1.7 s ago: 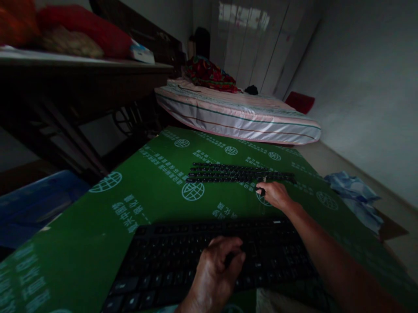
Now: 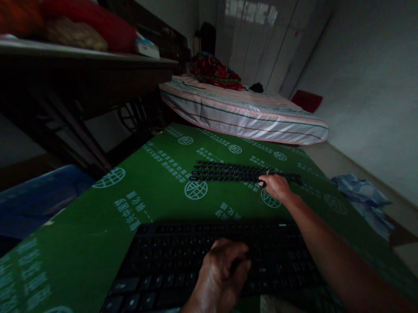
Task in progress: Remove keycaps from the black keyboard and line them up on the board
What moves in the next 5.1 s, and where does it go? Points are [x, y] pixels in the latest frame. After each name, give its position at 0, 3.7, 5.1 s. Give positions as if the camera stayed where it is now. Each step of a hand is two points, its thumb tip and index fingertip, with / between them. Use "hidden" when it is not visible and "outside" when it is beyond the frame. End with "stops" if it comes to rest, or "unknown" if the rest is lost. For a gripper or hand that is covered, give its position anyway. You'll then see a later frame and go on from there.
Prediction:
wire keycap puller with black handle: [264, 184] outside [325, 258]
left hand: [243, 263]/[250, 258] outside/[133, 285] unknown
right hand: [262, 183]/[259, 181] outside [318, 247]/[311, 239]

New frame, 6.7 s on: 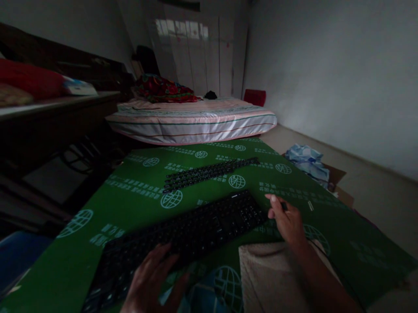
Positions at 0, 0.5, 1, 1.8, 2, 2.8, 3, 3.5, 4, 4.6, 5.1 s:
wire keycap puller with black handle: [283, 206] [256, 194] [256, 196] [248, 200] [249, 202] [246, 199] [247, 198] [250, 199] [251, 199] [255, 197] [261, 194]
right hand: [273, 197]/[266, 198] [241, 197]/[246, 202] [243, 196]/[246, 205] [238, 203]/[243, 211] [239, 208]/[242, 210] [238, 198]/[239, 205] [239, 198]/[240, 206] [241, 198]/[244, 209] [242, 199]/[247, 210] [246, 195]/[248, 207] [252, 190]/[248, 185]

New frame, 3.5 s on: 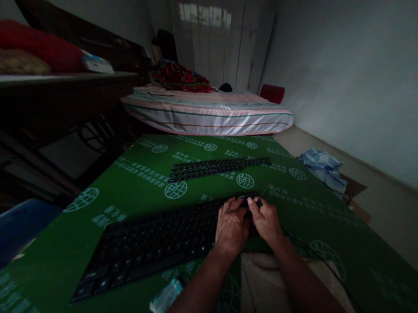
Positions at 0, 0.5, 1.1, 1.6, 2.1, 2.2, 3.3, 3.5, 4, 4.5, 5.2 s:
wire keycap puller with black handle: [259, 203] [260, 203] [265, 201] [273, 199] [268, 207] [266, 208] [257, 176] [252, 172] [252, 171] [254, 173] [251, 170]
black keycap: hidden [248, 213] [250, 214] [248, 211] [248, 210] [247, 210] [251, 177] [248, 171] [246, 171] [248, 172] [245, 168]
right hand: [249, 200]/[250, 212] [251, 201]/[254, 214] [256, 197]/[255, 211] [263, 193]/[259, 187] [255, 204]/[253, 202] [252, 207]/[251, 206] [251, 179]/[251, 175] [248, 175]/[247, 172] [245, 174]/[247, 170] [249, 176]/[247, 171] [247, 173]/[244, 168]

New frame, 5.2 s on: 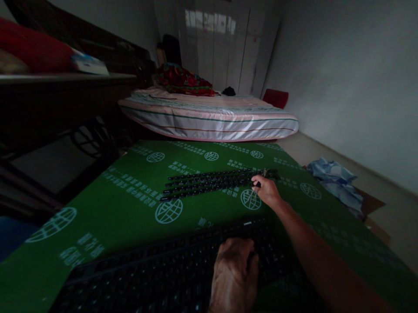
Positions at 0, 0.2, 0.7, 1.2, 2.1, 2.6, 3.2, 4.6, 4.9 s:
wire keycap puller with black handle: [259, 184] [258, 184] [257, 183] [258, 183] [296, 206] [291, 224] [275, 232] stops
left hand: [250, 259]/[255, 251] [250, 258]/[256, 249] [250, 258]/[256, 249] [250, 258]/[256, 250] [252, 254]/[258, 246] [238, 241]/[241, 228] [236, 240]/[238, 227] [225, 230]/[226, 221] [221, 230]/[225, 223]
right hand: [254, 188]/[251, 182] [253, 187]/[250, 181] [253, 186]/[249, 181] [253, 186]/[250, 180] [280, 203]/[281, 209] [270, 226]/[276, 237] [262, 237]/[268, 246] [262, 241]/[265, 245] [262, 241]/[266, 245]

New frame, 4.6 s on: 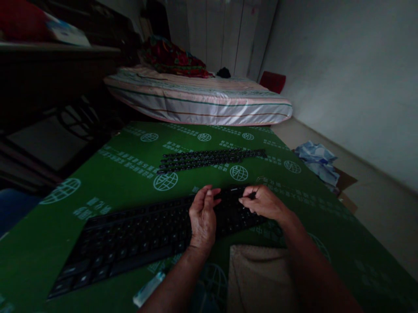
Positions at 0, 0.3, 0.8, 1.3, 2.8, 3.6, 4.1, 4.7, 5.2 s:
wire keycap puller with black handle: [252, 195] [252, 195] [252, 195] [252, 196] [254, 199] [255, 198] [258, 196] [259, 198] [258, 202]
left hand: [211, 191]/[212, 187] [207, 190]/[211, 188] [195, 187]/[202, 185] [209, 189]/[211, 186] [242, 215]/[246, 200] [244, 210]/[248, 200] [245, 209]/[248, 207] [241, 208]/[247, 204] [239, 207]/[247, 203]
right hand: [242, 201]/[244, 205] [242, 201]/[245, 205] [242, 202]/[245, 205] [242, 203]/[244, 205] [247, 202]/[247, 201] [248, 201]/[249, 201] [247, 198]/[251, 199] [244, 202]/[244, 205] [242, 205]/[240, 209]

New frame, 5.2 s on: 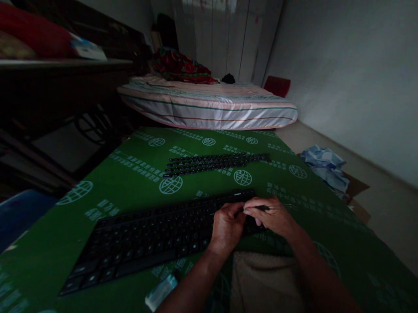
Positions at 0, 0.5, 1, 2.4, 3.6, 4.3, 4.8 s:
wire keycap puller with black handle: [262, 208] [264, 203] [257, 209] [273, 194] [266, 197] stops
black keycap: [244, 210] [243, 202] [240, 203] [266, 192] [262, 195] stops
left hand: [243, 212]/[251, 208] [241, 209]/[242, 200] [239, 211]/[242, 200] [236, 210]/[238, 196] [238, 210]/[240, 198] [238, 210]/[240, 199] [238, 212]/[242, 201]
right hand: [246, 210]/[243, 214] [251, 202]/[249, 202] [244, 207]/[242, 206] [266, 195]/[266, 190] [266, 197]/[264, 196] stops

